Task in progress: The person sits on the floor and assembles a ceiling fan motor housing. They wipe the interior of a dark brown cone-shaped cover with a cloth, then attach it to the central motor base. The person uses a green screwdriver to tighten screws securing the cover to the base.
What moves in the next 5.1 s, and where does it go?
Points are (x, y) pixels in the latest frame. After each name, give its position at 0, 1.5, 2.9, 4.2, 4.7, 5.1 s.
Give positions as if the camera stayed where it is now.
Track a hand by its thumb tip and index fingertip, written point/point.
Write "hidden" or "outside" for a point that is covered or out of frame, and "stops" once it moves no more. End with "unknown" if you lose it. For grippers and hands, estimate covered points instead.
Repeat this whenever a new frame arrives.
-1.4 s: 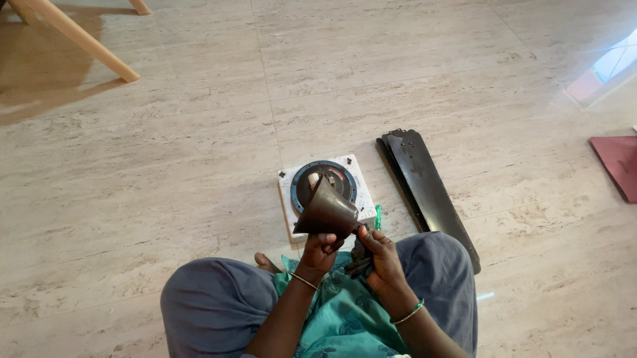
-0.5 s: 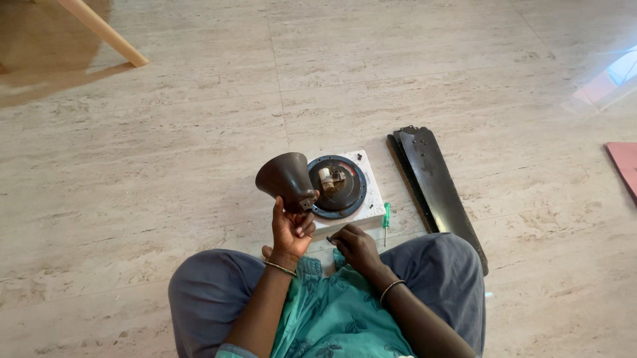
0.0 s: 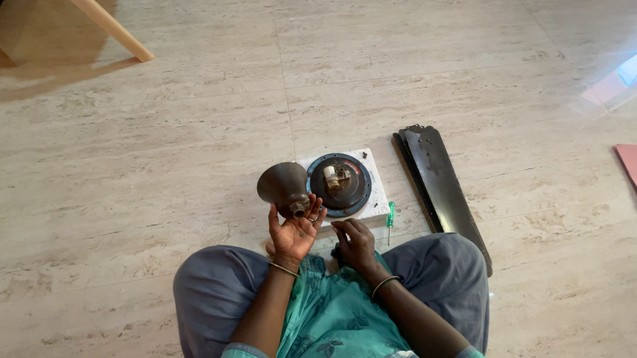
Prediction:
dark brown cone-shaped cover: (285, 188) (262, 176) (305, 176) (315, 177) (298, 173) (292, 189)
left hand: (272, 204)/(306, 194) (251, 188)/(257, 183) (298, 163)/(278, 159) (318, 165)/(287, 157) (302, 163)/(271, 155) (297, 178)/(267, 170)
right hand: (335, 229)/(335, 223) (342, 248)/(349, 243) (347, 202)/(350, 180) (354, 191)/(356, 171) (338, 183)/(343, 175) (336, 185)/(345, 176)

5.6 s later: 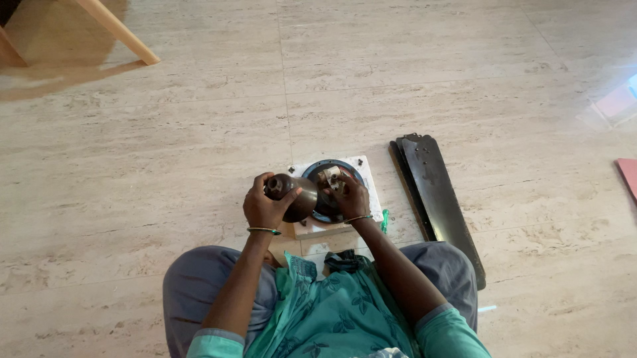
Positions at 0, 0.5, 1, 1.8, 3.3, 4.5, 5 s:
dark brown cone-shaped cover: (295, 196) (280, 209) (283, 208) (329, 178) (338, 183) (340, 191) (341, 193)
left hand: (299, 188)/(272, 175) (284, 203)/(258, 191) (285, 207)/(264, 191) (341, 165)/(315, 153) (344, 193)/(324, 166) (330, 173)/(326, 173) (333, 175)/(337, 173)
right hand: (328, 192)/(339, 179) (342, 184)/(338, 171) (334, 195)/(340, 180) (397, 219)/(394, 210) (394, 201)/(395, 197) (380, 207)/(382, 199) (370, 210)/(372, 203)

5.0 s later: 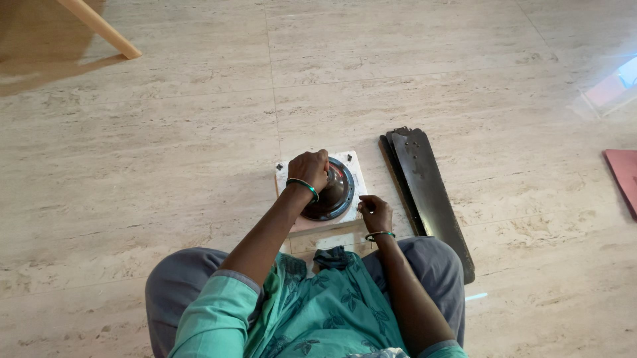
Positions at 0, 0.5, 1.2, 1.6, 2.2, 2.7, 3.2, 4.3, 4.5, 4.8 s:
left hand: (320, 169)/(325, 167) (321, 174)/(322, 172) (323, 177)/(322, 170) (322, 175)/(322, 173) (324, 185)/(322, 170) (324, 184)/(321, 170) (315, 176)/(322, 167) (321, 178)/(323, 168) (321, 178)/(320, 169) (313, 179)/(303, 175)
right hand: (360, 204)/(362, 196) (325, 185)/(329, 174) (326, 186)/(329, 178) (325, 186)/(329, 177) (325, 186)/(329, 178) (325, 185)/(329, 175) (360, 199)/(355, 192) (329, 182)/(333, 182) (327, 183)/(332, 182) (327, 188)/(332, 183)

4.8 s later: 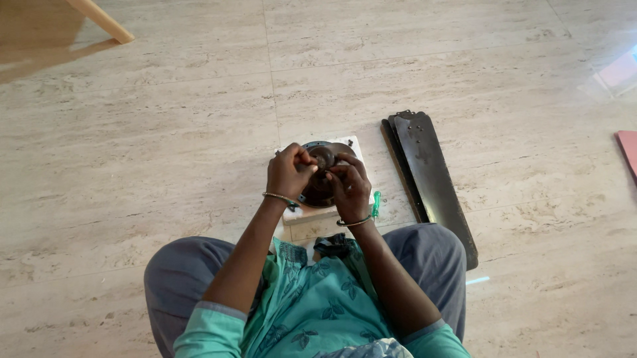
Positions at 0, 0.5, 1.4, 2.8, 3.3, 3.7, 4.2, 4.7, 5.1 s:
dark brown cone-shaped cover: (324, 165) (307, 178) (307, 180) (339, 217) (339, 218) (331, 210) (342, 194) stops
left hand: (315, 167)/(305, 163) (288, 194)/(277, 194) (289, 199)/(281, 198) (309, 208)/(298, 205) (309, 212)/(302, 205) (305, 213)/(296, 206) (320, 213)/(315, 201) (321, 211)/(315, 202) (318, 209)/(310, 199)
right hand: (329, 176)/(334, 170) (299, 195)/(301, 191) (296, 191)/(297, 188) (335, 211)/(321, 204) (337, 215)/(326, 210) (364, 200)/(359, 215) (351, 185)/(358, 197) (349, 178)/(353, 188) (350, 178)/(352, 183)

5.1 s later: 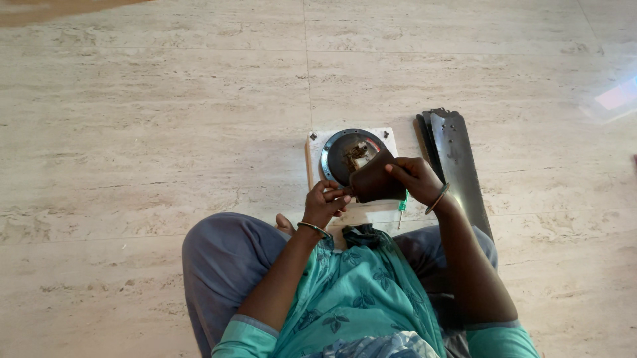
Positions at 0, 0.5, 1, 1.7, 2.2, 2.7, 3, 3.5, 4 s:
dark brown cone-shaped cover: (376, 180) (383, 198) (388, 210) (388, 222) (388, 225) (387, 222) (388, 214) stops
left hand: (348, 197)/(338, 187) (353, 202)/(344, 194) (356, 208)/(349, 196) (356, 213)/(354, 199) (357, 215)/(353, 207) (353, 211)/(350, 206) (353, 210)/(354, 205) (353, 212)/(347, 207) (354, 214)/(346, 206)
right hand: (388, 169)/(387, 174) (380, 191)/(368, 193) (379, 207)/(369, 205) (368, 230)/(364, 222) (371, 230)/(366, 220) (410, 225)/(399, 224) (393, 218)/(387, 219) (390, 220)/(393, 229) (389, 222)/(388, 225)

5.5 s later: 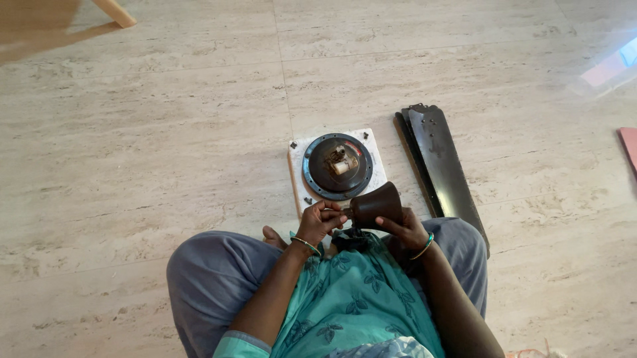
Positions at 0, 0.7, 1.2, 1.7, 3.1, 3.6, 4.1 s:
dark brown cone-shaped cover: (375, 208) (379, 210) (378, 208) (378, 208) (372, 206) (360, 207) (365, 225)
left hand: (345, 218)/(339, 210) (345, 215)/(343, 209) (343, 216)/(337, 211) (348, 218)/(342, 202) (340, 213)/(327, 205) (332, 218)/(324, 206) (336, 232)/(331, 221)
right hand: (379, 221)/(373, 217) (386, 220)/(381, 219) (384, 223)/(380, 218) (383, 222)/(378, 218) (413, 207)/(397, 208) (409, 209)/(399, 201) (401, 204)/(392, 201)

